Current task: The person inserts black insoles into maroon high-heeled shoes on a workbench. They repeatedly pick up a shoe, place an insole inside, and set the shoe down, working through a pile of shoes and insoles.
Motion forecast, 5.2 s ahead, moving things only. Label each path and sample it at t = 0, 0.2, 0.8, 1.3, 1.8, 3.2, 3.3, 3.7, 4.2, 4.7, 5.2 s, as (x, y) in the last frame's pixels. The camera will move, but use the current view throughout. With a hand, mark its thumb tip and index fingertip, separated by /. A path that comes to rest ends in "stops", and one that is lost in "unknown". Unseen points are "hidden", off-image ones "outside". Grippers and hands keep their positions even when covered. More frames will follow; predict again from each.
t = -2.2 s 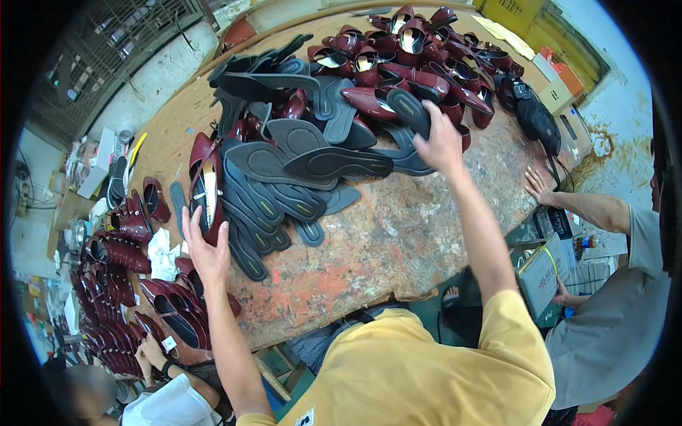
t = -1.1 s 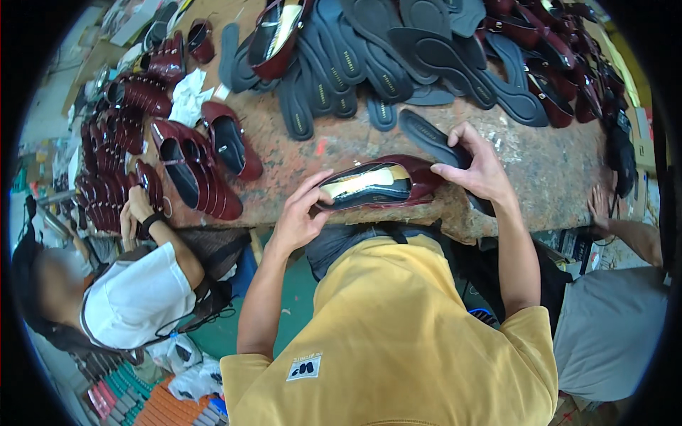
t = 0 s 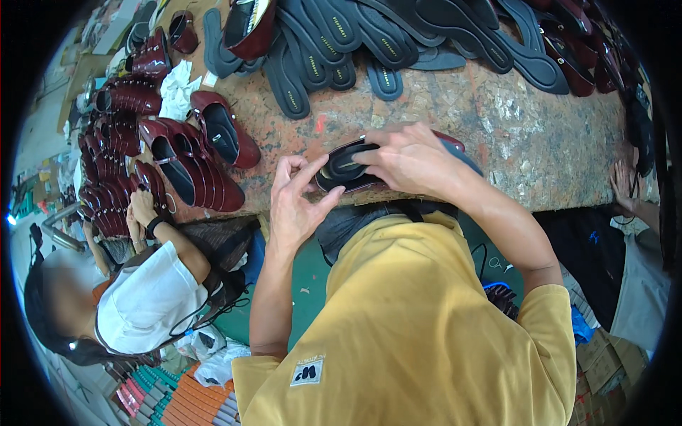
maroon patent shoe: (389, 160) (388, 159) (380, 162) (397, 151) (403, 147) (414, 113) (436, 111) (381, 148) (369, 153) (124, 150) (159, 155)
black insole: (396, 160) (394, 165) (379, 159) (396, 149) (391, 148) (424, 119) (457, 127) (376, 147) (350, 148) (124, 163) (159, 167)
black insole: (467, 30) (467, 30) (467, 30) (467, 30) (467, 30) (467, 30) (467, 30) (467, 30) (467, 30) (467, 30) (442, 19)
left hand: (335, 191)/(325, 155) (334, 192)/(324, 153) (338, 198)/(336, 172) (350, 186)/(375, 142) (341, 187)/(364, 166) (381, 121)/(398, 54) (435, 140)/(493, 98) (332, 167)/(315, 116) (335, 170)/(321, 144) (180, 175)/(175, 185) (269, 146)/(239, 127)
right hand: (376, 171)/(364, 158) (364, 175)/(355, 165) (396, 164)/(385, 135) (403, 168)/(403, 140) (390, 176)/(392, 150) (426, 146)/(417, 133) (432, 156)/(426, 140) (437, 181)/(424, 161) (344, 182)/(316, 152) (438, 124)/(433, 107) (463, 38)/(474, 16)

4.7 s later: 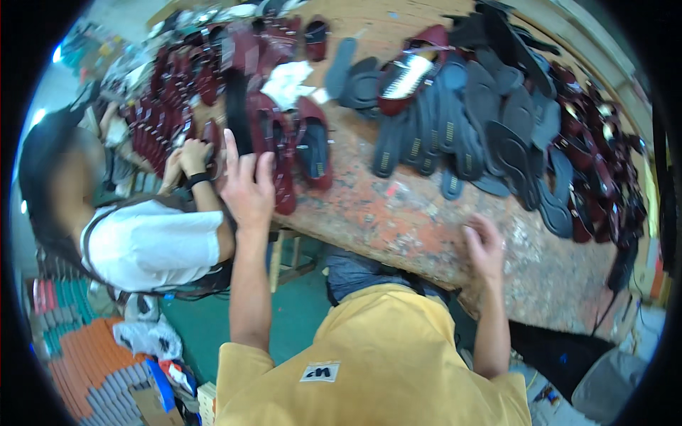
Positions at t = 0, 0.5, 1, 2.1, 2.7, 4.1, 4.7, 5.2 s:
maroon patent shoe: (241, 96) (265, 130) stops
black insole: (237, 106) (259, 138) stops
black insole: (511, 163) (507, 157) (474, 214) (459, 246) (475, 297) (477, 213) (508, 221) (497, 243)
black insole with grey underside: (482, 112) (482, 112) (442, 156) (446, 161) (459, 141) (484, 120) stops
black insole with grey underside: (519, 122) (519, 122) (490, 181) (493, 230) (485, 256) (508, 216) (447, 170) (491, 172)
left hand: (269, 155)/(257, 159) (356, 184)/(347, 156) (468, 182)/(464, 170) (473, 176)/(474, 163) (483, 141)/(483, 147) (479, 254)/(476, 203) (444, 156)/(445, 145) unknown
right hand: (469, 231)/(471, 217) (515, 176)/(531, 163) (485, 223)/(501, 201) (467, 247)/(479, 229) (477, 288)/(485, 272) (503, 217)/(496, 213) (516, 216)/(502, 229) (506, 261)/(500, 242)

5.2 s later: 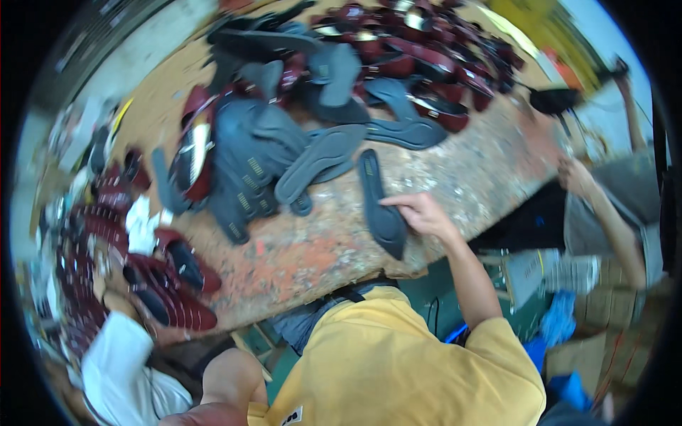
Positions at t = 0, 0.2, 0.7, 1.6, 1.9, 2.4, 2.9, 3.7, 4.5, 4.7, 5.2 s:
maroon patent shoe: (194, 144) (194, 144) (218, 178) (325, 254) (321, 256) (328, 252) (326, 250) (339, 244) (329, 249) (317, 256) (339, 238)
black insole: (382, 204) (389, 199) (408, 197) (329, 253) (325, 256) (328, 253) (320, 255) (333, 245) (318, 254) (315, 256) (265, 259)
right hand: (401, 211)/(382, 203) (391, 203)/(395, 195) (398, 191)/(413, 181) (322, 270)/(304, 265) (318, 276)/(302, 274) (351, 236)/(353, 223) (337, 246)/(339, 237) (366, 248)/(343, 208) (365, 248)/(343, 202) (358, 251)/(338, 214) (371, 250)/(347, 234)

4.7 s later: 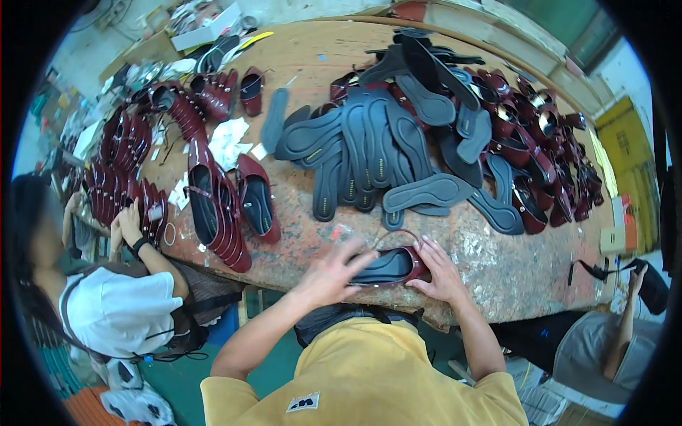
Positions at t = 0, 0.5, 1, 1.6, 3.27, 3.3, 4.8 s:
maroon patent shoe: (378, 267) (414, 265) (300, 213) (255, 189) stops
black insole: (378, 267) (340, 246) (294, 219) hidden (256, 195) stops
black insole with grey underside: (428, 194) (428, 194) (420, 207) (456, 265) (518, 227) (511, 222) (515, 233)
left hand: (359, 288)/(373, 252) (391, 287)/(423, 263) (286, 254)/(271, 254) (334, 170)/(323, 150) (405, 352)/(413, 343) (410, 323)/(418, 316) (348, 190)/(318, 167)
right hand: (410, 284)/(415, 245) (424, 288)/(414, 265) (427, 206)/(425, 194) (438, 269)/(453, 260) (514, 228)/(526, 222) (504, 225)/(517, 218) (488, 208)/(519, 194)

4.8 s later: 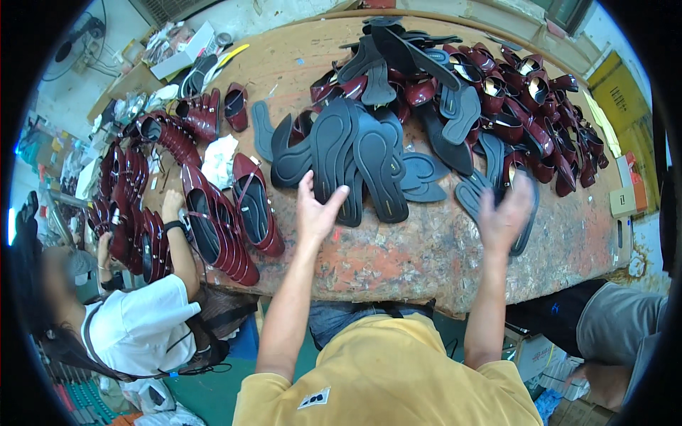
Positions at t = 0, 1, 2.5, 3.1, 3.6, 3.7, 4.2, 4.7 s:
maroon patent shoe: hidden (351, 185) (352, 258) (382, 275) (381, 274) (382, 273) (378, 273) (396, 270)
black insole: (379, 170) (440, 159) (463, 241) (426, 256) (378, 279) (379, 280) (381, 272) (399, 268)
bunch of black insoles: (343, 160) (388, 147) (379, 172) stops
left hand: (343, 190)/(312, 171) (392, 215)/(417, 194) (345, 225)/(348, 215) (349, 298)/(355, 281) (344, 293)/(337, 266) (344, 293)/(338, 265) (342, 302)/(341, 283) (359, 293)/(381, 268)
right hand: (488, 189)/(518, 171) (439, 194)/(445, 181) (461, 226)/(469, 222) (428, 266)/(426, 250) (374, 280)/(360, 274) (373, 281)/(358, 274) (382, 280)/(376, 260) (415, 282)/(418, 267)

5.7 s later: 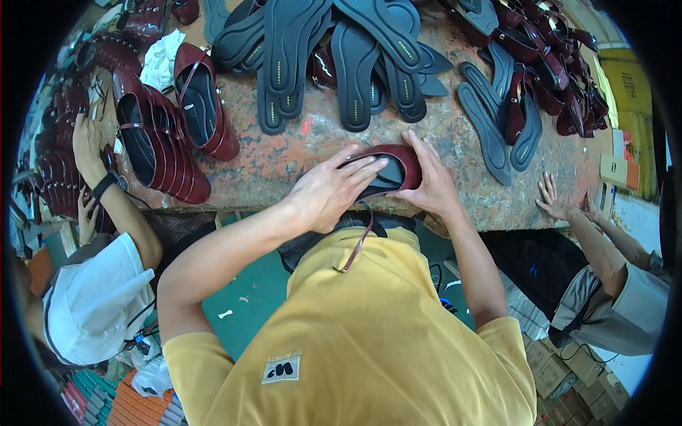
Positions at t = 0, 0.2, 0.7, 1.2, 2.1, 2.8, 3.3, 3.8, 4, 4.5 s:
maroon patent shoe: (368, 173) (362, 173) (360, 172) (384, 154) (335, 159) (127, 113) (121, 118) stops
black insole: (373, 173) (364, 173) (354, 171) (343, 169) (320, 164) (125, 122) (122, 131) stops
black insole: hidden hidden hidden hidden hidden outside outside (496, 57) (513, 76) (498, 78)
bunch of black insoles: (368, 53) (368, 53) (368, 53) (368, 53) (368, 53) (405, 51) (361, 85) (350, 90) (352, 99) (335, 94)
left hand: (341, 207)/(371, 175) (357, 204)/(390, 174) (368, 202)/(387, 173) (385, 175)/(404, 118) (293, 193)/(292, 169) (155, 140)/(142, 137) (368, 70)/(370, 59) (349, 95)/(350, 68) (337, 107)/(340, 78) (335, 118)/(339, 90)
right hand: (392, 194)/(409, 131) (394, 192)/(411, 131) (393, 192)/(407, 132) (407, 192)/(413, 177) (375, 49)/(387, 14) (446, 13)/outside (385, 19)/(388, 0) (478, 46)/(480, 37) (507, 60)/(506, 54) (376, 136)/(376, 71)

